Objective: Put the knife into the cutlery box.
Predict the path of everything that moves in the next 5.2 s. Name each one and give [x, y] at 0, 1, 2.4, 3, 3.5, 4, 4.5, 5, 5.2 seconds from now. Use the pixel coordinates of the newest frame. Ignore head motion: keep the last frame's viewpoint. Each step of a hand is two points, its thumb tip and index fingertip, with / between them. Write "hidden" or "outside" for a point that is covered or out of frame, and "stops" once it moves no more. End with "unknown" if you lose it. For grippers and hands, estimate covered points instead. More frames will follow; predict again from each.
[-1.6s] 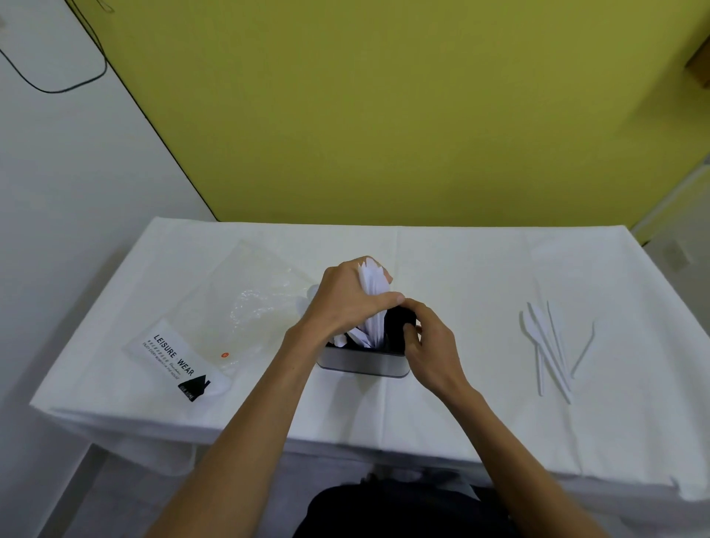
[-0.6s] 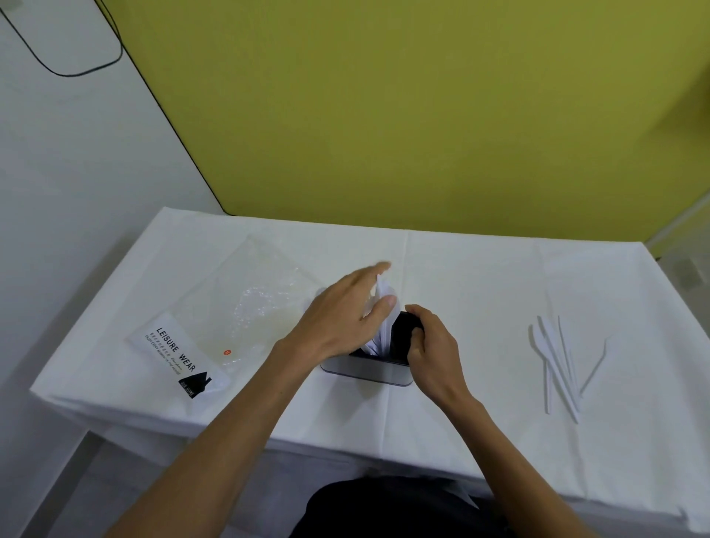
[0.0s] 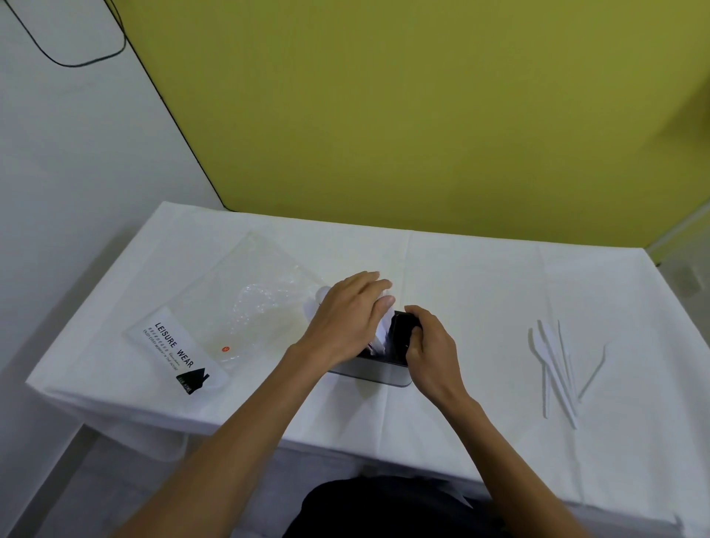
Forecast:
bunch of white plastic knives: [557, 369] [557, 369] [519, 364] [557, 310] [573, 285] [469, 268] [409, 276] [383, 308] [377, 303]
left hand: [387, 296]/[387, 280] [512, 341]/[502, 322] [539, 330]/[523, 346] [546, 274]/[547, 293] [570, 249]/[573, 285] [463, 239]/[460, 280] [421, 269]/[400, 292] [413, 315]/[393, 319] [416, 304]/[384, 287]
right hand: [420, 329]/[410, 309] [539, 360]/[562, 354] [565, 388]/[563, 403] [598, 355]/[570, 356] [599, 324]/[559, 313] [493, 319]/[481, 303] [417, 342]/[412, 311] [419, 341]/[411, 306] [420, 341]/[410, 305]

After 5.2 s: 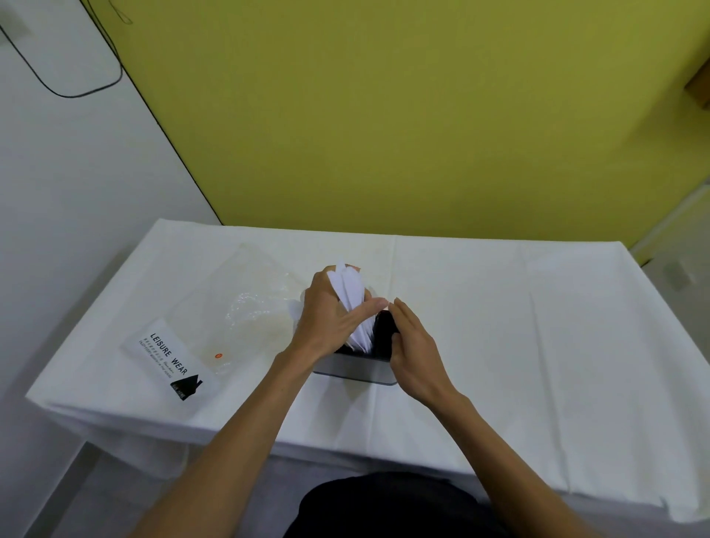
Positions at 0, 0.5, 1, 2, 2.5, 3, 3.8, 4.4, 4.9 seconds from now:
bunch of white plastic knives: [351, 297] [355, 300] [364, 310] hidden hidden hidden hidden hidden hidden
left hand: [391, 299]/[363, 286] [376, 280]/[376, 275] [374, 297]/[384, 299] [380, 296]/[382, 290] [372, 304]/[376, 292] [376, 303]/[379, 288] [377, 298]/[376, 277] [380, 297]/[375, 270] [241, 252]/[243, 252]
right hand: [402, 337]/[392, 304] [401, 335]/[394, 306] [400, 335]/[393, 307] [397, 330]/[391, 303] [399, 336]/[395, 301] [403, 343]/[397, 303] [391, 334]/[397, 305] [384, 329]/[389, 306] [285, 279]/[277, 249]

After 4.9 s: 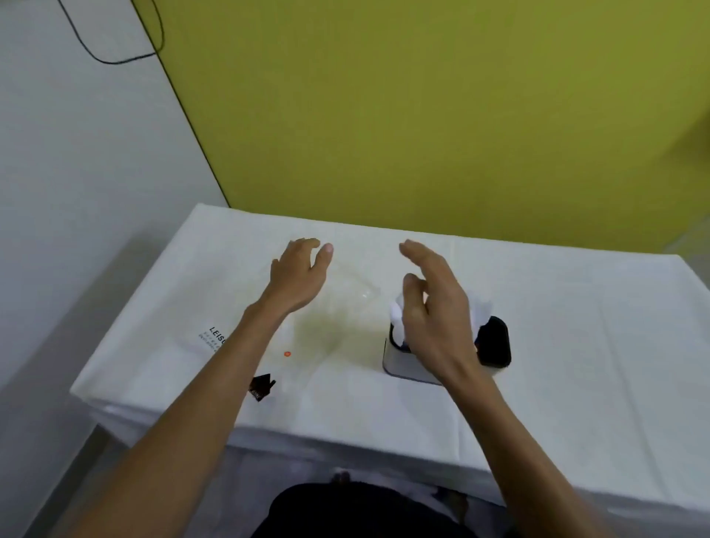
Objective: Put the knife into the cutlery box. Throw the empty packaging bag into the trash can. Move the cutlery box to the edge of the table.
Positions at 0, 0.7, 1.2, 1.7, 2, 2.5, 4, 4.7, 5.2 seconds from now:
clear plastic packaging bag: [297, 327] [269, 321] [266, 300] [258, 247] [296, 212] [587, 236] outside hidden hidden
left hand: [329, 246]/[319, 246] [229, 298]/[230, 294] [206, 278]/[226, 258] [215, 207]/[205, 199] [240, 173]/[223, 168] [500, 133]/[484, 122] outside [614, 489]/[633, 476] [467, 337]/[468, 301]
right hand: [416, 278]/[403, 246] [313, 317]/[319, 312] [322, 282]/[323, 257] [323, 259]/[322, 251] [354, 228]/[366, 206] [693, 269]/[672, 260] outside [660, 523]/[651, 484] [525, 382]/[521, 338]

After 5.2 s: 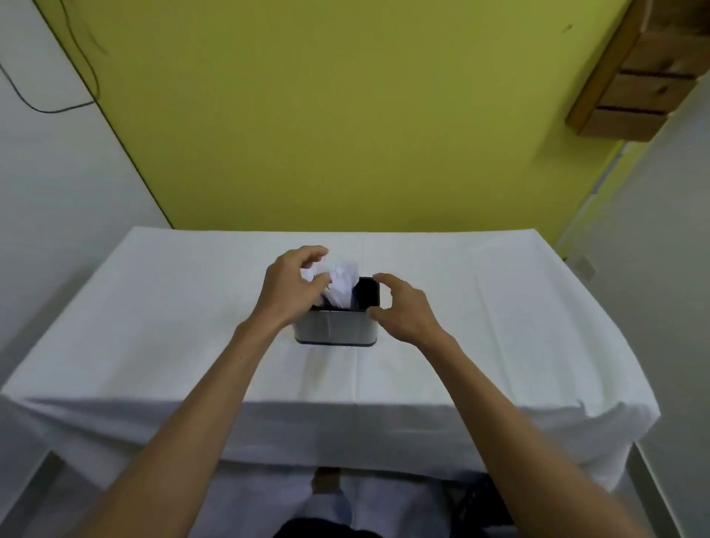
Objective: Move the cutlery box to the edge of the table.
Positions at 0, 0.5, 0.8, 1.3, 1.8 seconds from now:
gray and black cutlery box: [336, 317] [335, 322] [333, 316] [329, 253] [331, 255]
left hand: [323, 276]/[324, 252] [314, 316]/[303, 269] [311, 304]/[304, 257] [307, 243]/[295, 212] [310, 243]/[293, 186]
right hand: [376, 310]/[377, 282] [345, 321]/[350, 287] [346, 312]/[350, 281] [336, 248]/[344, 217] [342, 247]/[348, 214]

